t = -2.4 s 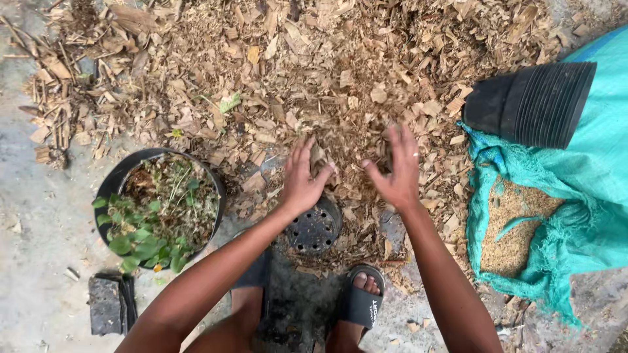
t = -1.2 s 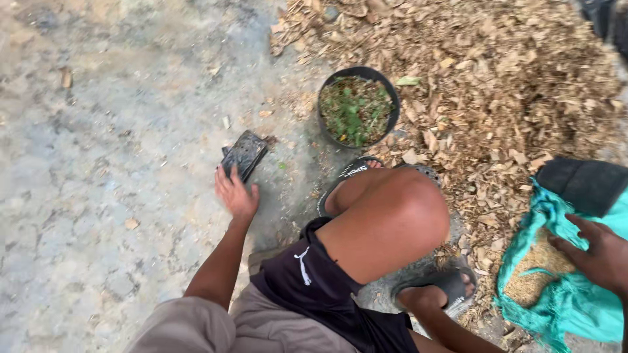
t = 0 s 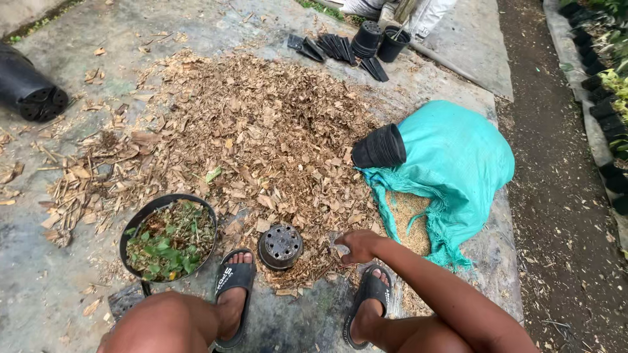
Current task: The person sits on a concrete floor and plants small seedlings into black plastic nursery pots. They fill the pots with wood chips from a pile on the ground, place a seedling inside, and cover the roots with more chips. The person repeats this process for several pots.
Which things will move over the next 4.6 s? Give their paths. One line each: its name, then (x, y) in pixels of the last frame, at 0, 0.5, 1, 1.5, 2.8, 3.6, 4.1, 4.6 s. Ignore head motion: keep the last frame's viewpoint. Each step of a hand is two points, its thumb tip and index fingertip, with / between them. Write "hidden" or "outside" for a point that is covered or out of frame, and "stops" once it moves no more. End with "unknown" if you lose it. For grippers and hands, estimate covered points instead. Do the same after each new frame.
black plastic nursery bag: (128, 299) (128, 299) (93, 308) (46, 299) (331, 204) (319, 228) (310, 243) (307, 242)
left hand: (129, 304)/(119, 308) (111, 307)/(96, 308) (83, 311)/(74, 314) (40, 300)/(41, 306) (323, 216)/(313, 209) (309, 219)/(299, 225) (300, 236)/(302, 234) (289, 246)/(303, 225)
right hand: (343, 262)/(335, 241) (346, 267)/(339, 244) (346, 258)/(340, 235) (324, 239)/(321, 218) (348, 218)/(351, 218) (323, 233)/(322, 224) (317, 247)/(314, 244) (307, 212)/(296, 190)

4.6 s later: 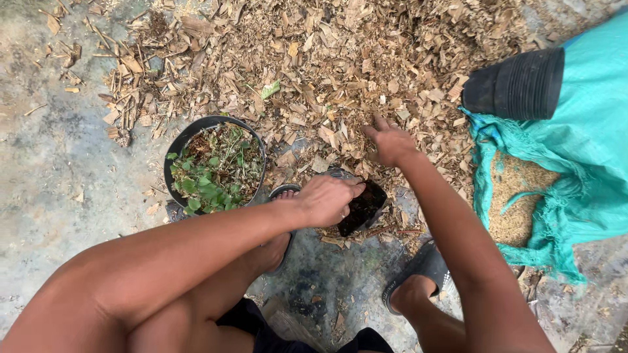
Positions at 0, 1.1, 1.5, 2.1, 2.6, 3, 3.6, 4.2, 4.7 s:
black plastic nursery bag: (363, 208) (353, 194) (342, 201) (337, 202) (337, 206) (337, 211) (326, 231) (332, 220) (338, 203)
handful of wood chips: hidden (412, 141) (363, 169) (347, 186) hidden hidden hidden hidden hidden
left hand: (340, 208)/(363, 184) (347, 193)/(351, 169) (340, 193)/(337, 192) (328, 202)/(341, 192) (343, 194)/(364, 186) (326, 190)/(327, 181) (316, 203)/(321, 198) (317, 203)/(325, 200) (324, 217)/(330, 213)
right hand: (373, 158)/(366, 125) (399, 144)/(419, 122) (349, 176)/(358, 156) (344, 209)/(347, 210) (346, 205)/(352, 210) (344, 206)/(340, 199) (336, 197)/(340, 198) (338, 199)/(340, 196) (342, 203)/(341, 198)

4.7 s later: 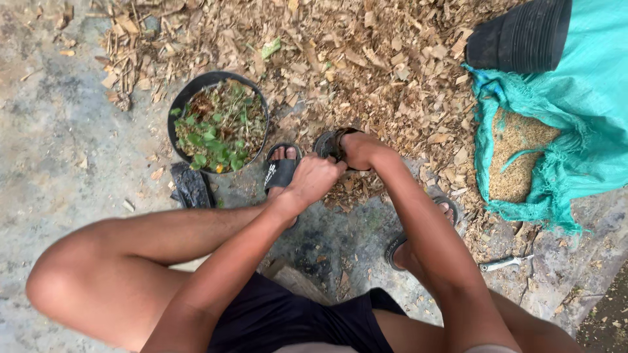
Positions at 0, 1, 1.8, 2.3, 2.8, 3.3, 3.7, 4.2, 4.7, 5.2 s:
black plastic nursery bag: (348, 147) (349, 148) (344, 150) (340, 151) (336, 160) (316, 167) stops
small green seedling: hidden hidden hidden hidden hidden (196, 64) (181, 79) (191, 84) (186, 87) (231, 79)
small green seedling: hidden hidden hidden hidden hidden (225, 81) (224, 83) (250, 83) (235, 104) hidden
handful of wood chips: hidden (396, 134) (350, 135) hidden hidden hidden hidden hidden hidden hidden
left hand: (332, 172)/(337, 169) (336, 180)/(342, 161) (329, 166)/(339, 160) (334, 168)/(339, 161) (236, 105)/(226, 104) (216, 100)/(216, 103) (213, 111)/(216, 114) (218, 114)/(215, 116) (213, 114)/(211, 113) (234, 122)/(226, 107)
right hand: (348, 159)/(347, 156) (393, 139)/(403, 123) (351, 156)/(343, 151) (351, 158)/(351, 153) (353, 150)/(350, 133) (309, 143)/(305, 129) (235, 114)/(238, 101) (251, 108)/(250, 108) (249, 113)/(247, 97) (250, 121)/(251, 116)

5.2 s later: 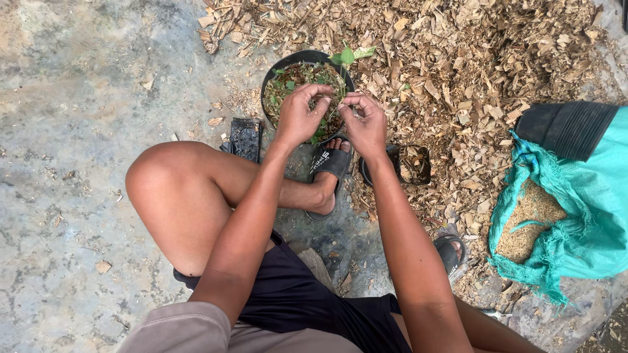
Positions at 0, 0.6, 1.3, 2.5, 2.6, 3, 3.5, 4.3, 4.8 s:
black plastic nursery bag: (414, 165) (414, 165) (420, 167) (415, 172) (413, 171) (410, 178) (424, 173) (408, 180) (410, 177)
small green seedling: (343, 65) (428, 137) (458, 153) (446, 160) (440, 161) (426, 167) (442, 159) (448, 162) (448, 162)
handful of wood chips: hidden hidden (436, 170) (446, 177) (452, 176) (437, 166) (435, 164) hidden hidden
left hand: (328, 103)/(325, 87) (397, 148)/(392, 140) (392, 165)/(393, 159) (392, 170)/(391, 169) (392, 168)/(388, 167) (391, 167)/(387, 166) (402, 161)/(401, 159) (391, 172)/(398, 166) (392, 170)/(399, 157)
right hand: (341, 107)/(343, 103) (403, 156)/(405, 147) (425, 168)/(442, 168) (438, 171)/(452, 166) (447, 172)/(466, 170) (429, 161)/(440, 147) (435, 176)/(446, 158) (415, 176)/(408, 159) (438, 160)/(433, 155)

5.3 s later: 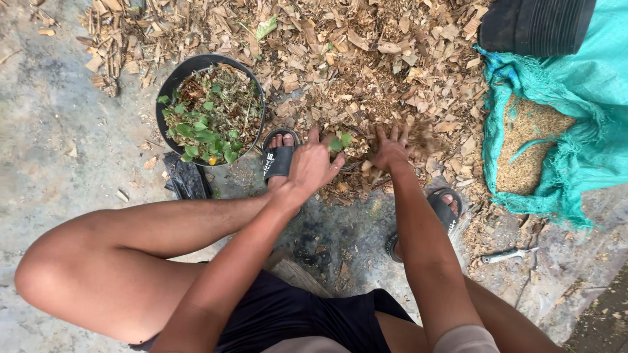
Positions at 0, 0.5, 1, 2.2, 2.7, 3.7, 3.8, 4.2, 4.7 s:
black plastic nursery bag: (348, 155) (351, 146) (351, 143) (345, 151) (345, 152) (347, 153) (349, 149) (347, 147) (354, 148)
handful of wood chips: hidden (391, 160) (404, 148) (350, 156) hidden hidden hidden hidden hidden
left hand: (339, 157)/(327, 145) (338, 149)/(339, 133) (337, 128)/(340, 129) (328, 142)/(338, 127) (327, 157)/(340, 125) (330, 152)/(340, 131) (330, 154)/(340, 132) (328, 153)/(341, 137) (339, 163)/(333, 138)
right hand: (369, 151)/(377, 127) (383, 172)/(387, 150) (392, 153)/(394, 141) (345, 166)/(353, 153) (354, 156)/(354, 141) (354, 171)/(349, 159) (369, 158)/(365, 147) (360, 137)/(356, 145) (382, 145)/(379, 130)

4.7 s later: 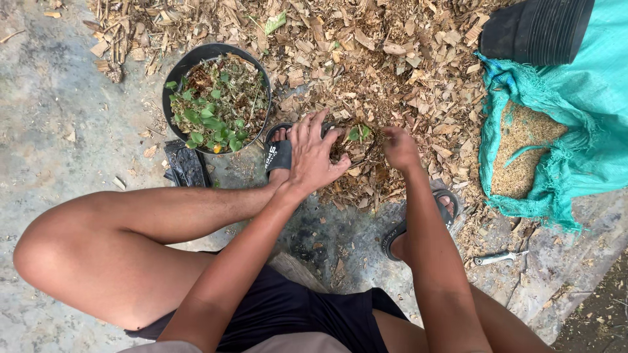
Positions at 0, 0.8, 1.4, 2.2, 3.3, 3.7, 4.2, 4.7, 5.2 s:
handful of wood chips: hidden (393, 148) (363, 130) hidden hidden hidden hidden hidden hidden
handful of wood chips: hidden hidden hidden hidden (372, 193) (402, 160) (351, 163) hidden hidden
left hand: (342, 158)/(337, 133) (344, 153)/(344, 138) (345, 153)/(341, 133) (340, 134)/(343, 123) (341, 151)/(354, 123) (342, 141)/(346, 120) (344, 139)/(350, 122) (345, 156)/(345, 122) (342, 151)/(348, 123)
right hand: (382, 144)/(381, 129) (390, 158)/(387, 144) (368, 138)/(360, 124) (390, 126)/(383, 114) (359, 204)/(366, 188) (389, 162)/(391, 154) (350, 167)/(353, 160) (359, 137)/(360, 131) (363, 148)/(367, 141)

